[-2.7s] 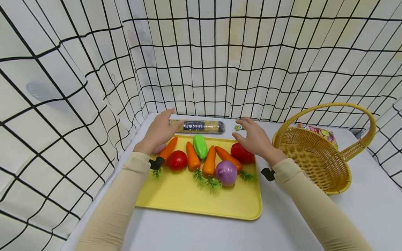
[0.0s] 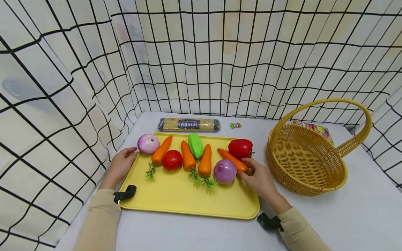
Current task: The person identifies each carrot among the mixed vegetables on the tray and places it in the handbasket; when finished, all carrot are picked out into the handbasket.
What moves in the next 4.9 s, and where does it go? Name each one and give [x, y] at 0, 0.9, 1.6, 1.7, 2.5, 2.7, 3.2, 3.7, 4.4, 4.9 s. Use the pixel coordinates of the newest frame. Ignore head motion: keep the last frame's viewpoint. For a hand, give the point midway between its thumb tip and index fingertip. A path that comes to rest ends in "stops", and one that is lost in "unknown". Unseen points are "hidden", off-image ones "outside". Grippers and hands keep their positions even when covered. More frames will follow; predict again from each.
orange carrot with green leaves: [234, 160] [246, 150] [291, 155] [297, 155] [309, 145] [311, 143] [312, 138] [303, 136] [300, 143] [298, 151]
right hand: [233, 165] [246, 154] [297, 150] [304, 150] [309, 140] [309, 138] [308, 134] [299, 132] [299, 139] [301, 138]

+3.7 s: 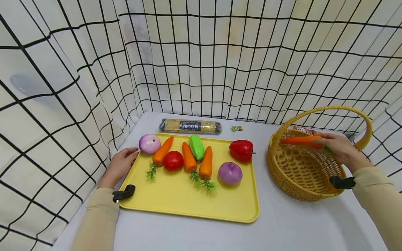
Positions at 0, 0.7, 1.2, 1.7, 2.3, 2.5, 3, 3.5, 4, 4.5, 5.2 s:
orange carrot with green leaves: [305, 142] [300, 148] [299, 157] stops
orange carrot with green leaves: [206, 163] [206, 163] [206, 163] [206, 163] [206, 163] [206, 163] [206, 163] [206, 162] [206, 162] [207, 160] [214, 146]
darker purple onion: [230, 174] [230, 174] [230, 174] [230, 174] [230, 174] [230, 174] [232, 173] [234, 172] [240, 173] stops
right hand: [300, 137] [300, 144] [301, 143] [295, 143] [243, 156] [230, 157] [203, 160] [195, 157] [196, 159] [198, 160] [207, 149]

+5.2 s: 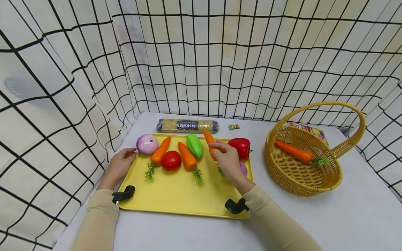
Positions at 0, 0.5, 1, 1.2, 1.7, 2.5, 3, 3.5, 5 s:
orange carrot with green leaves: [211, 144] [218, 143] [239, 141] [252, 142] [279, 147] [309, 150] [307, 149] [298, 154] [293, 157]
right hand: [204, 148] [212, 146] [241, 141] [254, 144] [285, 145] [315, 147] [308, 149] [299, 152] [302, 151]

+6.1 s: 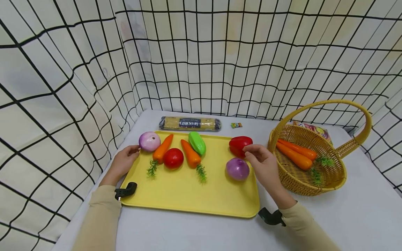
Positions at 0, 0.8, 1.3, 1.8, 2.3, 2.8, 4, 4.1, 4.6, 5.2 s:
orange carrot with green leaves: [191, 154] [191, 154] [191, 154] [190, 153] [188, 153] [186, 152] [218, 148] [222, 149] [250, 149] [271, 149]
right hand: [237, 151] [196, 149] [189, 150] [182, 153] [179, 158] [176, 157] [217, 149] [223, 149] [255, 145] [277, 146]

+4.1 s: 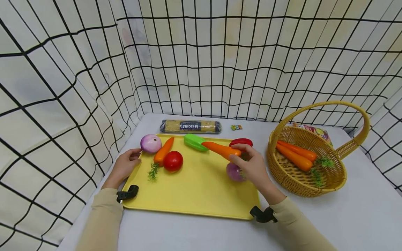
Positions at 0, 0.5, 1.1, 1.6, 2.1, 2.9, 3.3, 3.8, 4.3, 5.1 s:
orange carrot with green leaves: [222, 151] [250, 150] [271, 151] [293, 152] [305, 153] [297, 153] [294, 157] stops
right hand: [223, 151] [255, 147] [276, 147] [302, 146] [315, 146] [297, 153] [294, 155] [290, 158] [293, 155] [284, 148]

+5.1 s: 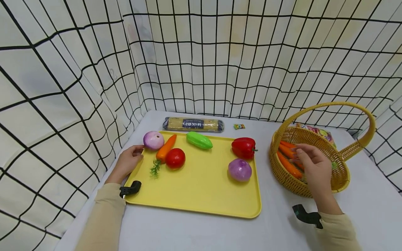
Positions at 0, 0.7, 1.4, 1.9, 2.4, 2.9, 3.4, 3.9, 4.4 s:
red tomato: [175, 158] [175, 158] [175, 158] [175, 158] [175, 158] [186, 151] [185, 151] [188, 151] [191, 151]
right hand: [287, 148] [210, 168] [181, 159] [161, 156] [146, 155] [154, 148] [148, 149] [149, 152] [154, 158]

